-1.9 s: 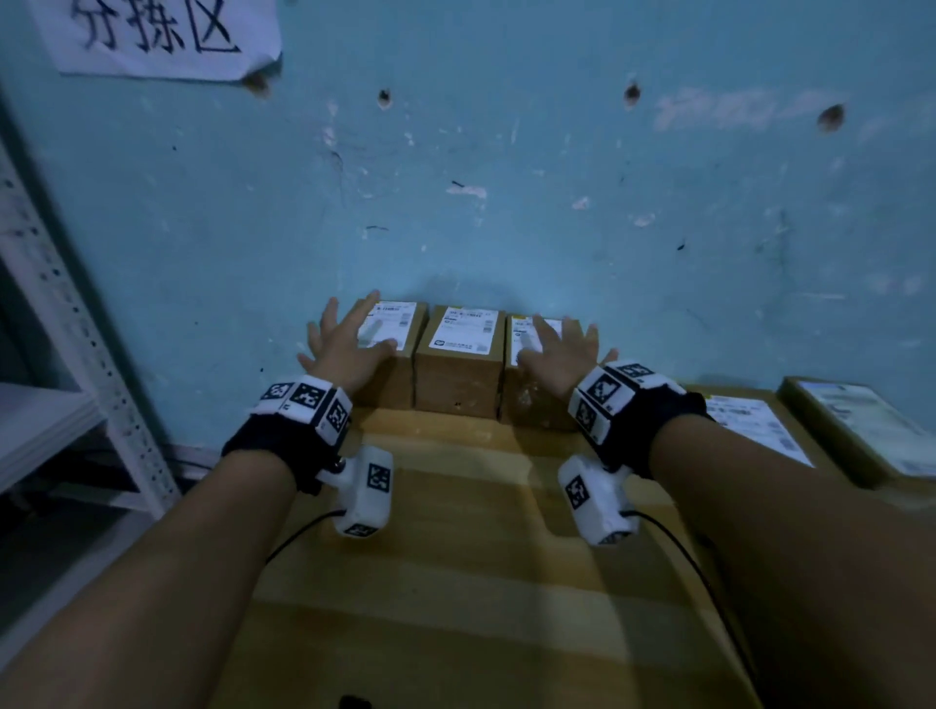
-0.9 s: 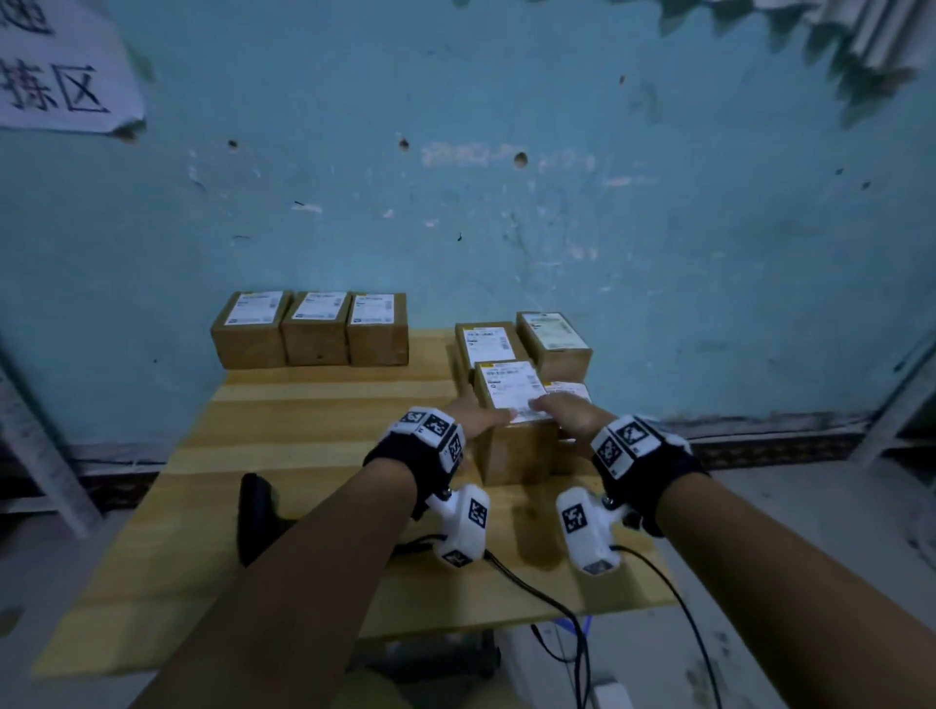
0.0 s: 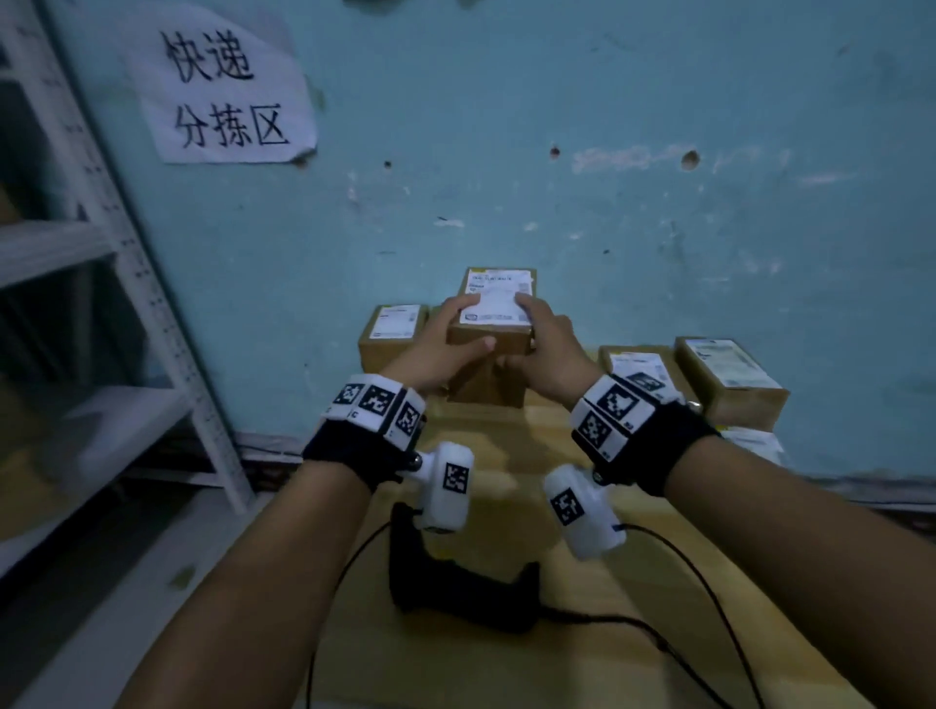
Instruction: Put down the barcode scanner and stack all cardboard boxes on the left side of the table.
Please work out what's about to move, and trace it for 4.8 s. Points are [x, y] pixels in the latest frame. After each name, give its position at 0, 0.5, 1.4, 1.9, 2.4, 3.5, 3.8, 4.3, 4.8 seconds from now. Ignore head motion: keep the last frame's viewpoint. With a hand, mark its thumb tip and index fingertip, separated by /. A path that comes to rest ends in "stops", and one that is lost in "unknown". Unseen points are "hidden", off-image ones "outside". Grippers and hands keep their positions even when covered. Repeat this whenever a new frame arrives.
tall cardboard box with white label: [493, 330] [394, 281] [380, 292] [380, 292] [380, 292] [373, 291] [387, 296] stops
wide cardboard box with white label: [641, 370] [641, 370] [641, 370] [641, 370] [620, 371] [470, 301] [451, 301] stops
left hand: [490, 341]/[480, 301] [376, 268]/[379, 251] [443, 246]/[392, 220] [612, 338]/[589, 342] [610, 339]/[609, 347] [408, 271]/[405, 256] [361, 275]/[352, 282] [382, 270]/[361, 288] [570, 300]/[577, 295]
right hand: [499, 360]/[516, 298] [402, 283]/[410, 250] [519, 243]/[553, 234] [666, 333]/[680, 353] [617, 387]/[633, 351] [472, 306]/[486, 279] [447, 302]/[467, 280] [441, 299]/[466, 274] [655, 312]/[681, 308]

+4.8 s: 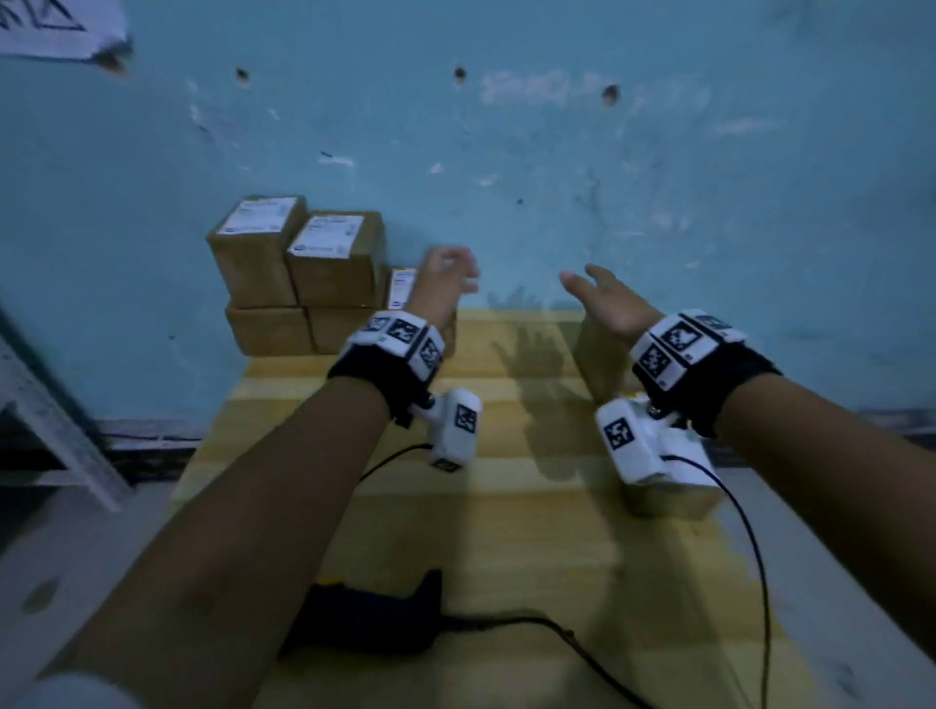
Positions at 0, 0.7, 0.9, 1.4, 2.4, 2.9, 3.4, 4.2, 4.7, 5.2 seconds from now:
small flat cardboard box with white label: [677, 479] [661, 456] [620, 443] [478, 322] [403, 267] [407, 285] stops
cardboard box with greenish label: [603, 358] [603, 358] [603, 358] [603, 358] [603, 358] [603, 358] [624, 351] [435, 195] [418, 218] [395, 216]
left hand: [465, 263]/[471, 259] [672, 408]/[646, 421] [625, 390]/[610, 407] [464, 300]/[464, 298] [368, 261]/[354, 221] [570, 302]/[553, 272] [652, 377]/[623, 348] [424, 220]/[402, 166] [378, 240]/[350, 184] [372, 263]/[357, 226]
right hand: [557, 277]/[584, 271] [660, 415]/[670, 436] [635, 441]/[623, 424] [458, 351]/[489, 307] [402, 265]/[431, 248] [625, 272]/[634, 295] [628, 364]/[644, 359] [430, 197]/[463, 186] [416, 205]/[449, 206] [404, 216]/[429, 205]

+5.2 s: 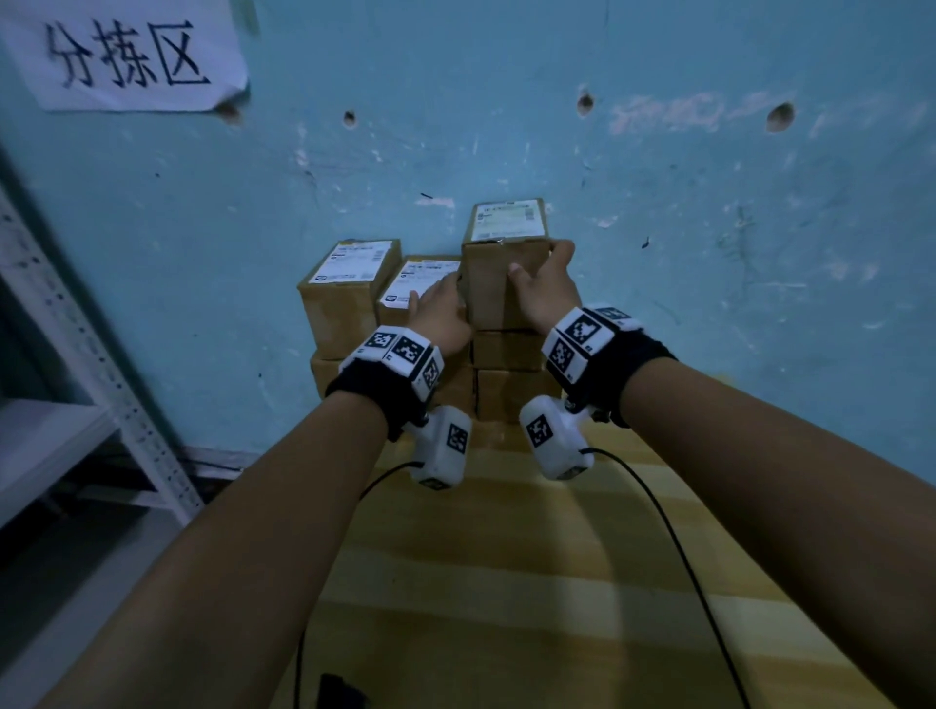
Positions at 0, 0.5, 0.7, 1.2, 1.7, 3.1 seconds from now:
cardboard box with greenish label: [506, 263] [520, 265] [527, 269] stops
black barcode scanner: [339, 694] [339, 694] [339, 694] [339, 694] [416, 690] [695, 535]
left hand: [476, 318]/[461, 273] [468, 345]/[451, 278] [462, 370]/[446, 304] [420, 686]/[382, 568] outside [718, 580]/[672, 522]
right hand: [519, 264]/[548, 250] [516, 284]/[576, 258] [542, 328]/[601, 298] outside/[528, 599] outside [714, 682]/[724, 646]

